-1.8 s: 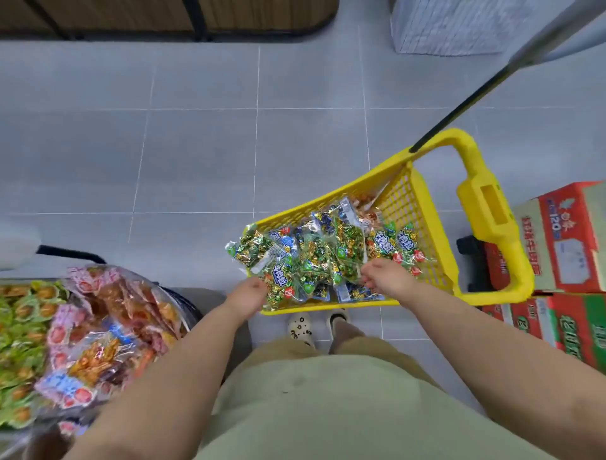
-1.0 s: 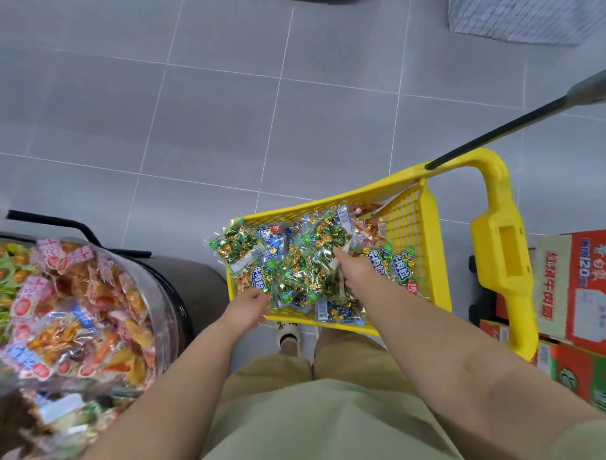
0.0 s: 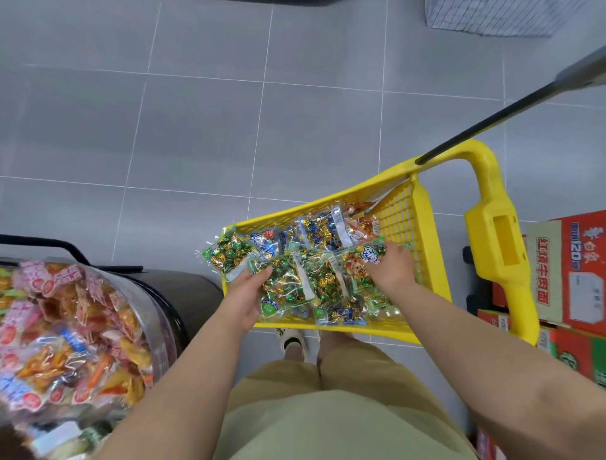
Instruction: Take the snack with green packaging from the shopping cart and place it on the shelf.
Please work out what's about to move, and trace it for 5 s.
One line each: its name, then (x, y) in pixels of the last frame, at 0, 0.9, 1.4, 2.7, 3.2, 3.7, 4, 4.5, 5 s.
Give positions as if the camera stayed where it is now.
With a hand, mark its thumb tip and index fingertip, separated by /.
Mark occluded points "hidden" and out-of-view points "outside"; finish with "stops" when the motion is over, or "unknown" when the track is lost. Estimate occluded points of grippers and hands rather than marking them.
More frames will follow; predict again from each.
green beef cube snack packet: (285, 283) (263, 270) hidden hidden hidden hidden hidden hidden hidden
green beef cube snack packet: (365, 266) (304, 244) (260, 268) outside outside outside outside outside outside
green beef cube snack packet: (327, 279) (327, 279) (312, 274) (13, 412) outside outside outside outside outside
left hand: (273, 268)/(266, 265) (260, 243)/(248, 233) (254, 269)/(228, 260) outside outside outside outside outside unknown
right hand: (363, 262)/(385, 243) (318, 253)/(324, 227) (325, 264)/(332, 252) (22, 417)/(57, 341) outside outside outside outside outside

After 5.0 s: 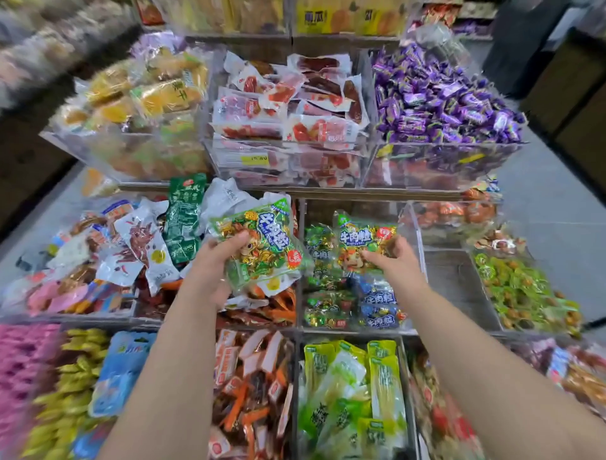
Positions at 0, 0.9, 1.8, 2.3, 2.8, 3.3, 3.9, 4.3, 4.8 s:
green beef cube snack packet: hidden hidden (282, 232) (266, 236) (278, 232) (326, 232) (327, 236) (341, 226) (331, 235)
green beef cube snack packet: (259, 243) (269, 236) (346, 206) (331, 220) (332, 222) (333, 213) stops
green beef cube snack packet: (365, 244) (334, 218) (331, 209) (329, 203) (329, 203) hidden hidden hidden hidden
left hand: (250, 234)/(245, 236) (262, 225)/(251, 228) (281, 209)/(255, 222) (263, 222)/(243, 226) (270, 224)/(263, 225) (313, 254)/(333, 214) (305, 237)/(310, 226) (307, 229)/(286, 204) (308, 249)/(279, 210)
right hand: (359, 249)/(374, 239) (332, 226)/(354, 218) (363, 214)/(375, 208) (329, 224)/(358, 207) (331, 227)/(362, 209) (336, 214)/(328, 221) (339, 247)/(365, 206) (345, 239)/(363, 228) (323, 247)/(361, 219)

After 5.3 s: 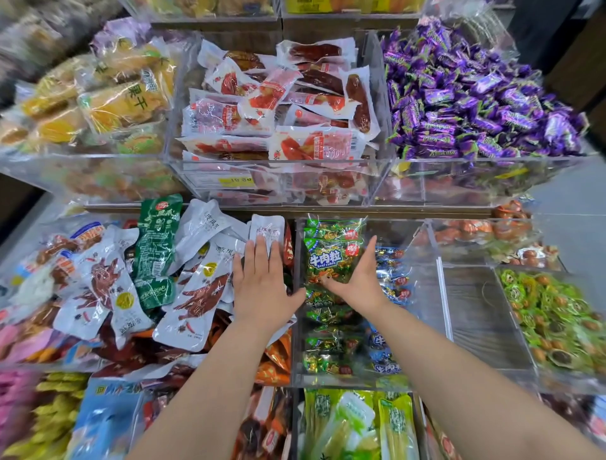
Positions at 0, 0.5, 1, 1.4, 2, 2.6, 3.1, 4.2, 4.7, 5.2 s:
left hand: (305, 281)/(270, 234) (292, 272)/(272, 246) (375, 389)/(378, 395) outside outside outside outside outside outside outside
right hand: (319, 276)/(374, 233) (358, 268)/(383, 248) (424, 414)/(422, 410) outside outside outside outside outside outside outside

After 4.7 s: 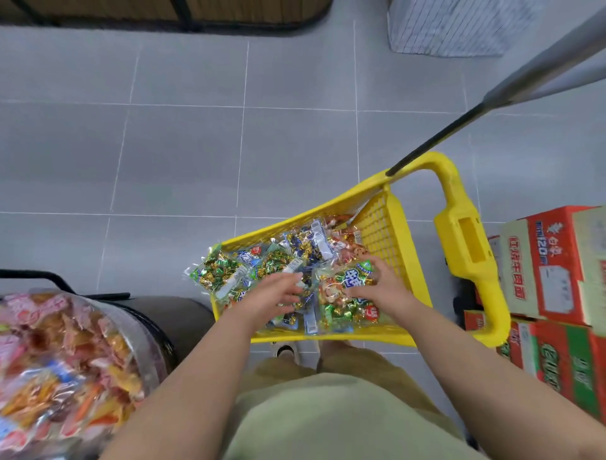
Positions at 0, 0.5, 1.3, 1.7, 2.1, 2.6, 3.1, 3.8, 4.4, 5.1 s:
green beef cube snack packet: (347, 292) (299, 293) (280, 287) hidden hidden hidden hidden hidden hidden hidden
green beef cube snack packet: (366, 303) (365, 299) (341, 292) (267, 308) (209, 325) (196, 333) (201, 334) outside outside outside
green beef cube snack packet: (278, 264) (278, 264) hidden hidden (273, 270) (275, 272) (291, 273) outside outside outside
left hand: (303, 276)/(301, 281) (290, 297)/(283, 286) (278, 307)/(257, 273) (278, 325)/(258, 293) (225, 333)/(209, 322) (203, 339)/(176, 341) (211, 336)/(189, 337) outside outside outside
right hand: (341, 292)/(357, 254) (359, 281)/(375, 273) (337, 295)/(343, 255) (269, 312)/(253, 267) (268, 264)/(274, 248) (265, 284)/(293, 246) (283, 278)/(309, 259) outside outside outside

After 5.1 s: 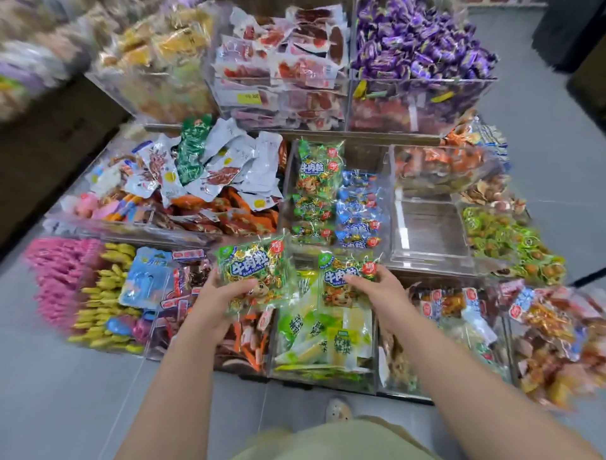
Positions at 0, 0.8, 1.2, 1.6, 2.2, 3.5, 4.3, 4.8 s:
green beef cube snack packet: hidden hidden hidden hidden hidden (284, 185) (331, 211) (317, 214)
green beef cube snack packet: (253, 271) (247, 164) (261, 170) (265, 177) (300, 183) (327, 205) (326, 188) (326, 188)
green beef cube snack packet: (347, 277) (321, 191) (321, 203) (322, 194) hidden (328, 180) stops
left hand: (259, 285)/(236, 264) (234, 156)/(232, 153) (253, 159)/(244, 159) (261, 165)/(248, 165) (292, 162)/(283, 161) (283, 192)/(280, 185) (320, 167)/(320, 167) (312, 227)/(309, 202)
right hand: (342, 273)/(362, 263) (318, 181)/(332, 183) (307, 205)/(343, 177) (308, 197)/(353, 174) (303, 176)/(326, 164) (308, 209)/(355, 179) (335, 220)/(344, 210) (320, 228)/(329, 220)

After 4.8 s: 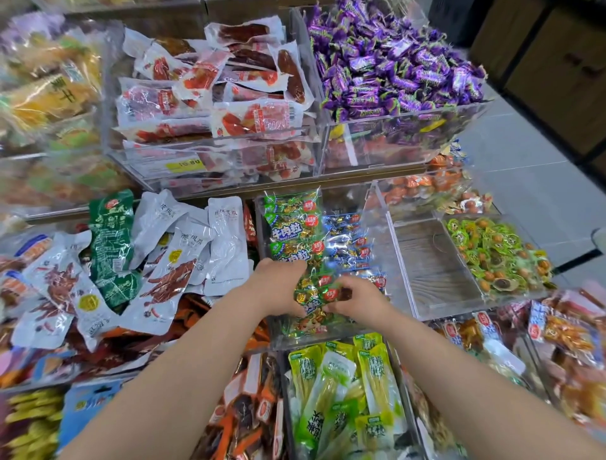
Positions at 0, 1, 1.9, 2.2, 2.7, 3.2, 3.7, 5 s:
green beef cube snack packet: (313, 294) (309, 261) (308, 262) (308, 264) (307, 275) (307, 275) (307, 275) hidden
left hand: (312, 313)/(298, 278) (302, 284)/(300, 218) (298, 278)/(306, 208) (295, 283)/(302, 209) (315, 289)/(315, 209) (346, 326)/(347, 336) outside outside
right hand: (320, 307)/(328, 295) (306, 279)/(309, 232) (307, 277)/(318, 224) (306, 279)/(325, 226) (335, 289)/(346, 255) (384, 327)/(381, 316) outside outside

